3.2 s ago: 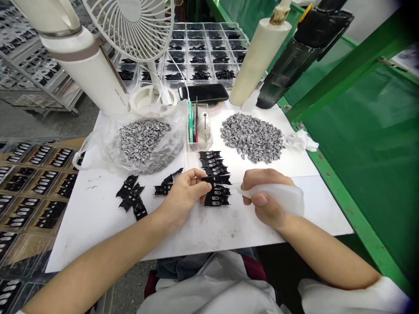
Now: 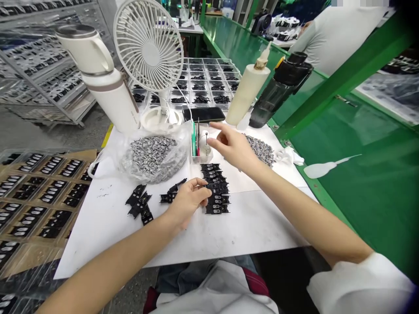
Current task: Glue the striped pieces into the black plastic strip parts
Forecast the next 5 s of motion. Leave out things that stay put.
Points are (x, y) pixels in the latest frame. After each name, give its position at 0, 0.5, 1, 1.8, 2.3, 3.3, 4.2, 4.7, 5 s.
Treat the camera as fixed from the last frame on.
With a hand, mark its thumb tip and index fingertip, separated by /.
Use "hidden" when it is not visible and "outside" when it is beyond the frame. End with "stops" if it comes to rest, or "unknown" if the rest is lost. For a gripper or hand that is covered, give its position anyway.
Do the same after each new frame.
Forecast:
thin metal pick tool: (207, 142) (237, 178) (234, 182) (233, 139) (208, 144) stops
black plastic strip part: (215, 188) (213, 187) (214, 187) (215, 187) (216, 188) (238, 211) (216, 192) stops
left hand: (212, 192)/(206, 186) (211, 190)/(206, 186) (211, 191)/(206, 186) (210, 190)/(205, 185) (212, 192)/(207, 187) (240, 239)/(236, 193) (227, 206)/(211, 178) stops
right hand: (208, 141)/(207, 129) (249, 173)/(239, 173) (243, 179)/(233, 178) (244, 135)/(234, 136) (222, 153)/(220, 159) (248, 205)/(242, 181) (154, 158)/(146, 158) (152, 167)/(148, 167) (152, 156)/(151, 158)

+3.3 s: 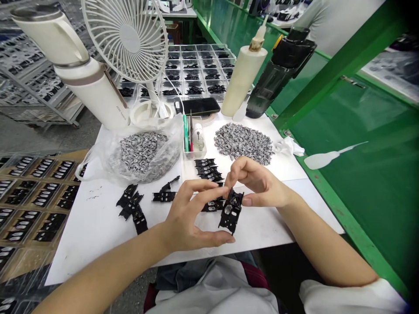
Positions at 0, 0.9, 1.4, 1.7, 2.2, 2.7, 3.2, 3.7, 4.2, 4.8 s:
black plastic strip part: (231, 211) (210, 189) (210, 191) (210, 190) (210, 190) (209, 189) (207, 186) stops
small striped oval piece: hidden hidden hidden hidden hidden hidden (210, 162) (210, 173) (210, 175) (207, 186)
left hand: (234, 240)/(228, 191) (221, 204)/(205, 174) (223, 206)/(205, 175) (222, 206)/(204, 175) (220, 204)/(204, 174) (220, 203)/(203, 174) (219, 201)/(203, 173) (218, 201)/(204, 173) (217, 198)/(202, 172) (219, 201)/(204, 174)
right hand: (242, 204)/(236, 178) (143, 156)/(135, 156) (142, 166)/(139, 165) (141, 154)/(141, 156) (141, 155)/(141, 152) (140, 140)/(133, 140) (216, 166)/(209, 161) (217, 179)/(212, 177) (218, 179)/(210, 177) (213, 185)/(213, 185)

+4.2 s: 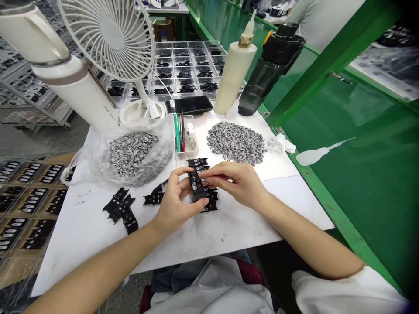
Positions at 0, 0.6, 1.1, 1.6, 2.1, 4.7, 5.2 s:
black plastic strip part: (198, 186) (198, 185) (199, 188) (202, 192) (214, 214) (203, 191) (201, 186)
small striped oval piece: (200, 175) (198, 187) (198, 190) (199, 192) (211, 209) hidden hidden
left hand: (208, 199)/(193, 173) (210, 202)/(195, 174) (210, 202)/(195, 175) (213, 211)/(200, 176) (213, 243)/(221, 190) (203, 197)/(202, 188) (194, 184)/(192, 179)
right hand: (209, 179)/(201, 177) (204, 185)/(204, 185) (204, 187)/(206, 183) (209, 188)/(214, 185) (226, 211)/(212, 202) unknown

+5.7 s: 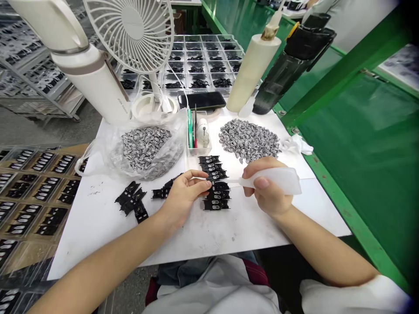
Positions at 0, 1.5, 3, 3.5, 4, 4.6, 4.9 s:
translucent glue squeeze bottle: (274, 181) (269, 182) (341, 160) (334, 160) stops
thin metal pick tool: (204, 135) (204, 135) (204, 135) (204, 135) (208, 126) (241, 169) (236, 169)
right hand: (256, 179)/(245, 177) (246, 181)/(240, 181) (334, 161)/(335, 146) (307, 158)/(301, 150) (204, 124)/(202, 127) (250, 164)/(239, 166) (243, 163)/(235, 165)

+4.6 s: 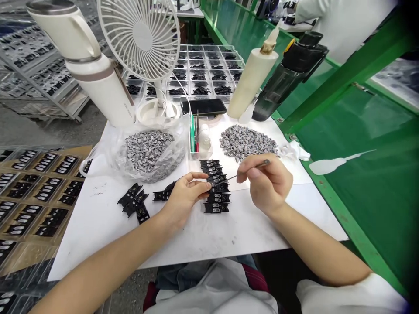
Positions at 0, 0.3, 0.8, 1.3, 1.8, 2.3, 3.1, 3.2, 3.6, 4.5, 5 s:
thin metal pick tool: (241, 174) (237, 173) (235, 174) (228, 125) (208, 140) stops
black plastic strip part: (217, 186) (216, 187) (217, 187) (216, 187) (221, 185) (230, 190) (222, 223) stops
black plastic strip part: (170, 187) (170, 187) (170, 187) (170, 187) (170, 187) (170, 187) hidden hidden hidden (198, 186) (206, 180)
small striped oval piece: hidden hidden hidden hidden hidden (228, 186) (220, 221) stops
small striped oval piece: hidden hidden hidden hidden hidden hidden hidden hidden hidden (228, 170) (214, 182)
left hand: (212, 184)/(207, 177) (212, 184)/(207, 178) (212, 185)/(208, 180) (213, 185)/(208, 180) (216, 186)/(211, 181) (222, 202)/(222, 189) (197, 176)/(205, 171) (194, 174)/(203, 171) (184, 187)/(180, 185) (202, 181)/(217, 177) (213, 180)/(207, 166)
right hand: (250, 168)/(239, 170) (243, 168)/(235, 169) (242, 167)/(235, 169) (233, 120)/(224, 121) (226, 167)/(225, 177) (241, 193)/(236, 181) (232, 227)/(229, 212) (233, 223)/(232, 211) (245, 165)/(243, 165) (236, 173)/(230, 173) (224, 187)/(215, 186)

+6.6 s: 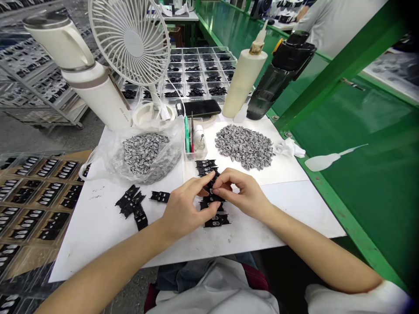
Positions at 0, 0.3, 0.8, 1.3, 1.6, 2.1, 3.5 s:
black plastic strip part: (212, 187) (212, 190) (212, 193) (213, 193) (217, 191) (225, 216) (217, 185)
small striped oval piece: (211, 190) (212, 192) (213, 191) (214, 192) (216, 193) (226, 211) hidden
left hand: (216, 202)/(214, 173) (217, 203)/(214, 176) (217, 203)/(215, 182) (219, 206)/(212, 182) (220, 209)/(211, 179) (219, 232)/(223, 184) (210, 188)/(208, 179)
right hand: (215, 189)/(215, 189) (215, 190)/(218, 186) (216, 190)/(217, 189) (215, 191)/(219, 186) (220, 192)/(219, 182) (240, 211)/(232, 198) (225, 178)/(229, 189)

